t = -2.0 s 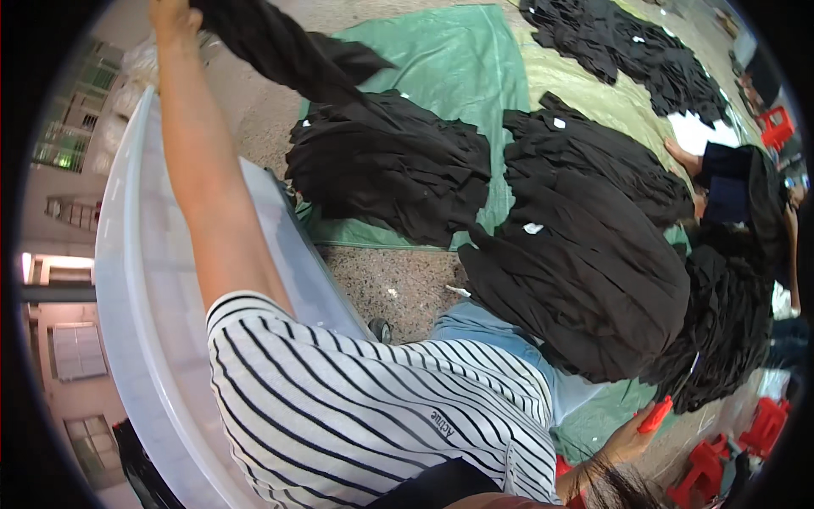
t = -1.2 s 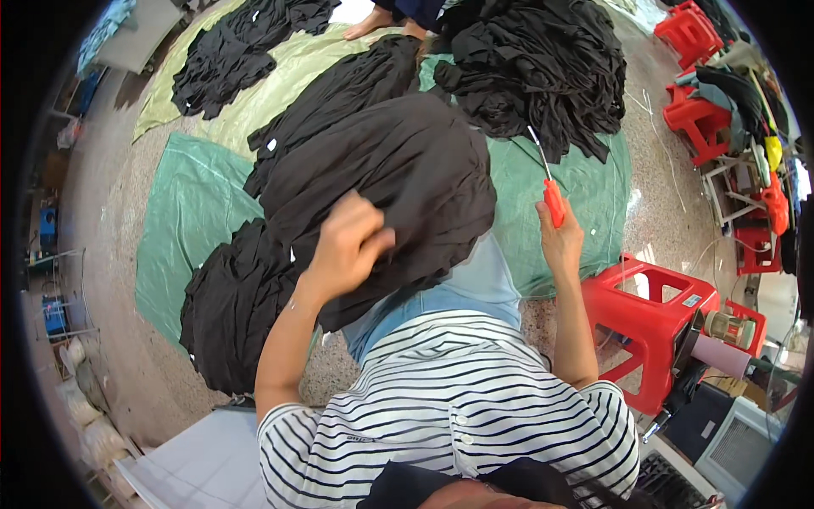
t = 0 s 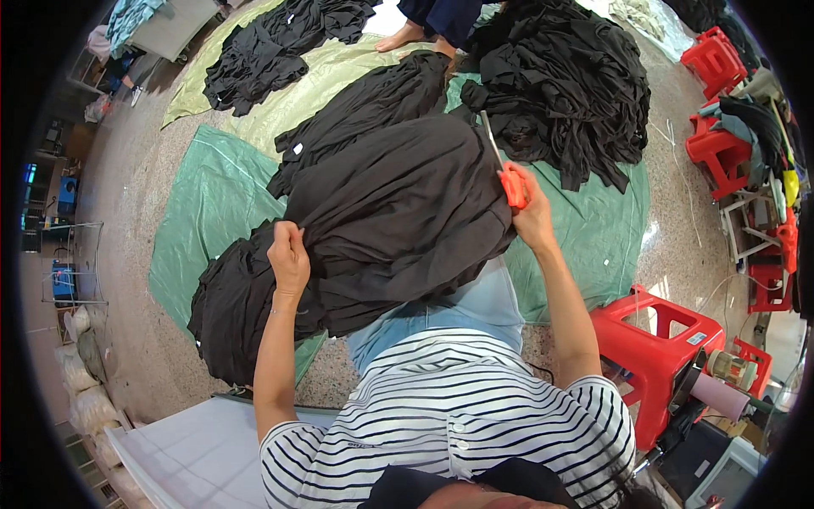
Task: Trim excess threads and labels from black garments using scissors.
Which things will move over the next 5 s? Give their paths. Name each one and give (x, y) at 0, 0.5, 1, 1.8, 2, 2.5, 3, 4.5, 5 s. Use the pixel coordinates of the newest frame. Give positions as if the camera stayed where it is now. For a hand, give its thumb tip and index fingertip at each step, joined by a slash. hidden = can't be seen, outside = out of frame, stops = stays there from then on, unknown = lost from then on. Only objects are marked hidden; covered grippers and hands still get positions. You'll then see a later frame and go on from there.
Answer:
red-handled thread trimmer: (509, 181) (554, 223) (553, 268) (535, 274) (551, 265) (564, 249) (544, 249) (547, 307) (556, 314)
black garment: (397, 210) (385, 218) (413, 220) (411, 238) (421, 237) (415, 245) (419, 228) (424, 249) (434, 248)
left hand: (303, 232)/(296, 231) (231, 280)/(228, 272) (376, 240)/(376, 232) (465, 196)/(469, 190) (477, 179)/(482, 170) (492, 183)/(494, 175) (474, 174)/(475, 166) (492, 232)/(484, 222) (507, 229)/(497, 227)
right hand: (508, 201)/(510, 165) (540, 234)/(546, 208) (540, 285)/(559, 248) (525, 284)/(541, 282) (538, 272)/(553, 270) (555, 257)/(566, 251) (533, 256)/(550, 259) (540, 316)/(555, 313) (548, 324)/(562, 325)

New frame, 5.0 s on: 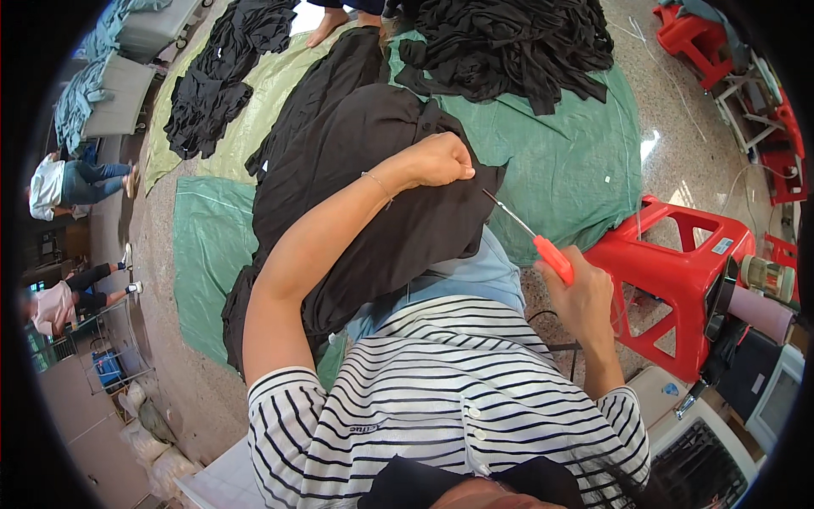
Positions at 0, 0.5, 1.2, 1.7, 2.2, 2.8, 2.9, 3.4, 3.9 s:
red-handled thread trimmer: (547, 253) (583, 225) (595, 202) (593, 193) (541, 127) (529, 147) (536, 152) (528, 154) (418, 63)
black garment: (388, 223) (352, 179) (356, 181) (218, 228) (208, 404) (248, 337) (248, 337) hidden hidden
left hand: (470, 176)/(461, 176) (483, 175)/(470, 158) (489, 181)/(485, 155) (239, 223)/(223, 199) (141, 480)/(134, 481) (254, 293)/(252, 291) (299, 261)/(287, 257) (310, 300)/(300, 295) (329, 189)/(302, 156)
right hand: (540, 266)/(558, 263) (567, 232)/(580, 228) (580, 207)/(592, 205) (580, 201)/(587, 194) (528, 141)/(538, 128) (520, 157)/(531, 151) (524, 162)/(537, 154) (514, 161)/(523, 153) (409, 101)/(408, 62)

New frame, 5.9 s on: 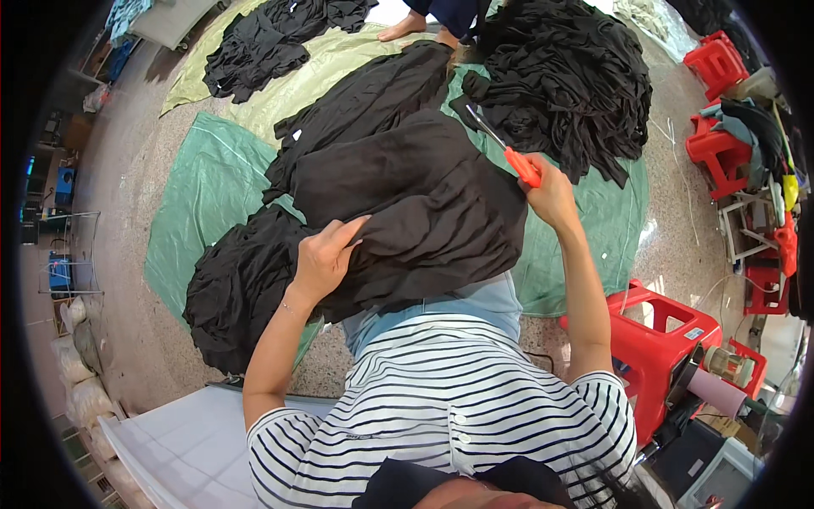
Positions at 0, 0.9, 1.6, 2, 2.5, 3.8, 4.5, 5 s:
red-handled thread trimmer: (518, 163) (635, 67) (551, 279) (520, 308) (542, 299) (530, 282) (541, 266) (512, 257)
black garment: (420, 216) (396, 98) (390, 187) (390, 180) (394, 180) (375, 187) (410, 203) (389, 183)
left hand: (355, 242)/(366, 219) (258, 190)/(273, 168) (459, 225)/(450, 208) (468, 215)/(459, 219) (481, 215)/(477, 213) (446, 194)/(442, 165) (448, 160)/(456, 156) (433, 185)/(432, 177)
right hand: (522, 186)/(522, 165) (592, 74)/(603, 51) (539, 290)/(556, 261) (514, 321)/(530, 312) (534, 308)/(552, 311) (517, 290)/(534, 279) (529, 273)/(545, 266) (504, 267)/(520, 259)

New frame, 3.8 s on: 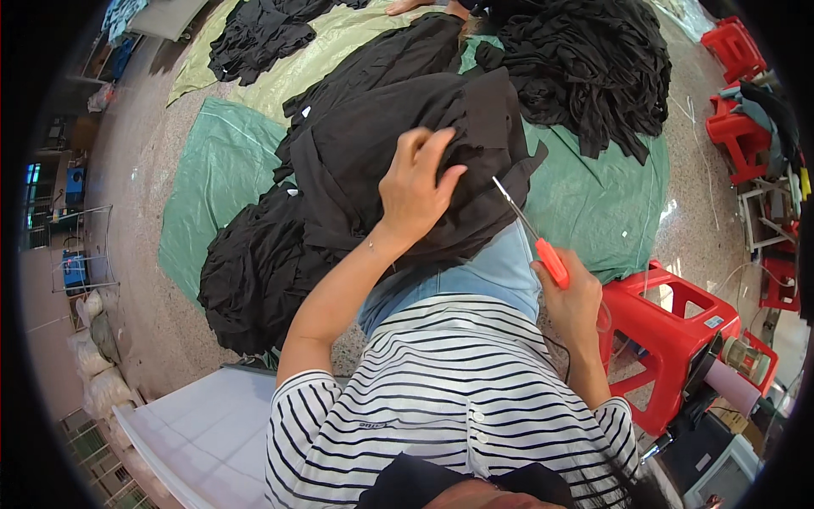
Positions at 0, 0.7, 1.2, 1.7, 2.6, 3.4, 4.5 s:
red-handled thread trimmer: (547, 257) (558, 240) (529, 231) (537, 218) (567, 193) (626, 215) (600, 171)
black garment: (382, 159) (424, 173) (398, 153) (393, 153) (426, 164) (335, 108) (246, 258)
left hand: (458, 165)/(452, 135) (458, 129)/(466, 125) (444, 157)/(443, 148) (453, 133)/(450, 117) (476, 93)/(444, 71) (309, 154)/(301, 124) (345, 203)/(337, 196)
right hand: (533, 266)/(552, 255) (546, 248)/(562, 240) (520, 241)/(537, 233) (524, 227)/(542, 221) (551, 195)/(566, 191) (609, 212)/(614, 209) (587, 175)/(597, 175)

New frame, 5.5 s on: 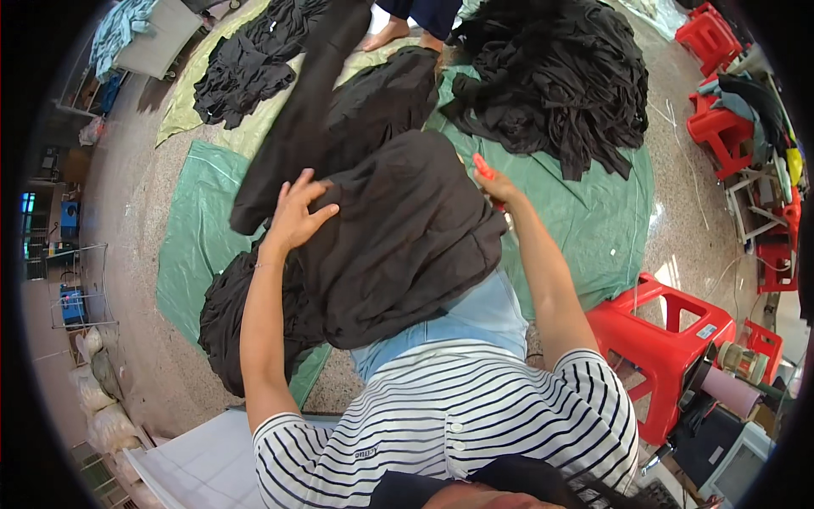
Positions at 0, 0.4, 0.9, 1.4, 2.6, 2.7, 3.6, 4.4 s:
red-handled thread trimmer: (486, 172) (474, 161) outside (570, 29) (501, 177) (513, 184) (501, 262) (500, 270)
black garment: (401, 235) (402, 245) (414, 184) (264, 173) (370, 227) (367, 230) (402, 251) (394, 248)
left hand: (335, 212)/(325, 187) (337, 275)/(309, 222) (342, 294)/(331, 249) (188, 314)/(170, 268) (476, 256)/(473, 247) (494, 257)/(492, 248) (421, 198)/(425, 190) (423, 187)/(422, 187)
right hand: (468, 170)/(474, 173) (459, 181)/(460, 165) (511, 0)/outside (530, 51)/(536, 17) (487, 209)/(483, 153) (492, 209)/(491, 156) (493, 276)/(509, 259) (489, 280)/(510, 272)

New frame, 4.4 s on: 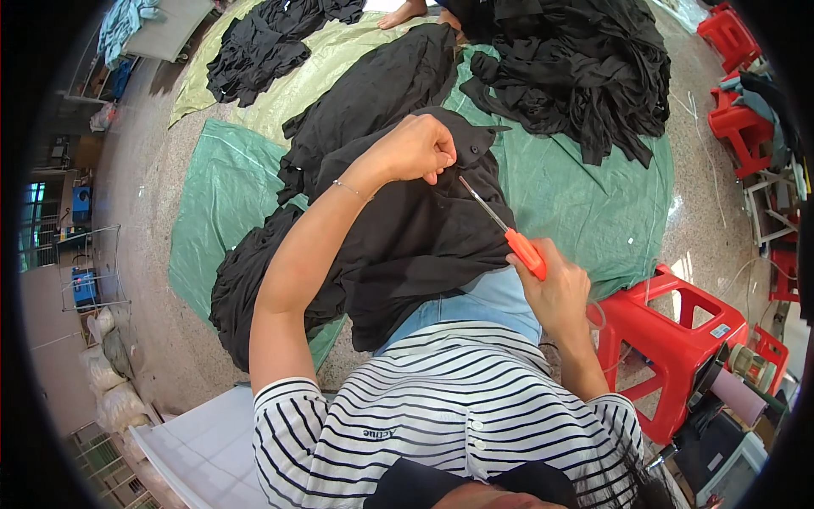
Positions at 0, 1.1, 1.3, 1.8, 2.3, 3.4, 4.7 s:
red-handled thread trimmer: (521, 249) (539, 227) (532, 229) (548, 240) (516, 276) (524, 287) (568, 262)
black garment: (413, 223) (423, 219) (422, 219) (427, 220) (413, 196) (416, 186) (433, 213)
left hand: (446, 161)/(445, 161) (456, 156)/(458, 157) (455, 147)/(457, 148) (448, 119)/(456, 116) (449, 209)/(435, 193) (452, 205)/(446, 178) (462, 150)/(445, 124)
right hand: (510, 259)/(531, 252) (531, 237)/(548, 233) (524, 239)/(541, 235) (534, 248)/(551, 243) (508, 287)/(527, 279) (516, 297)/(534, 290) (556, 267)/(572, 263)

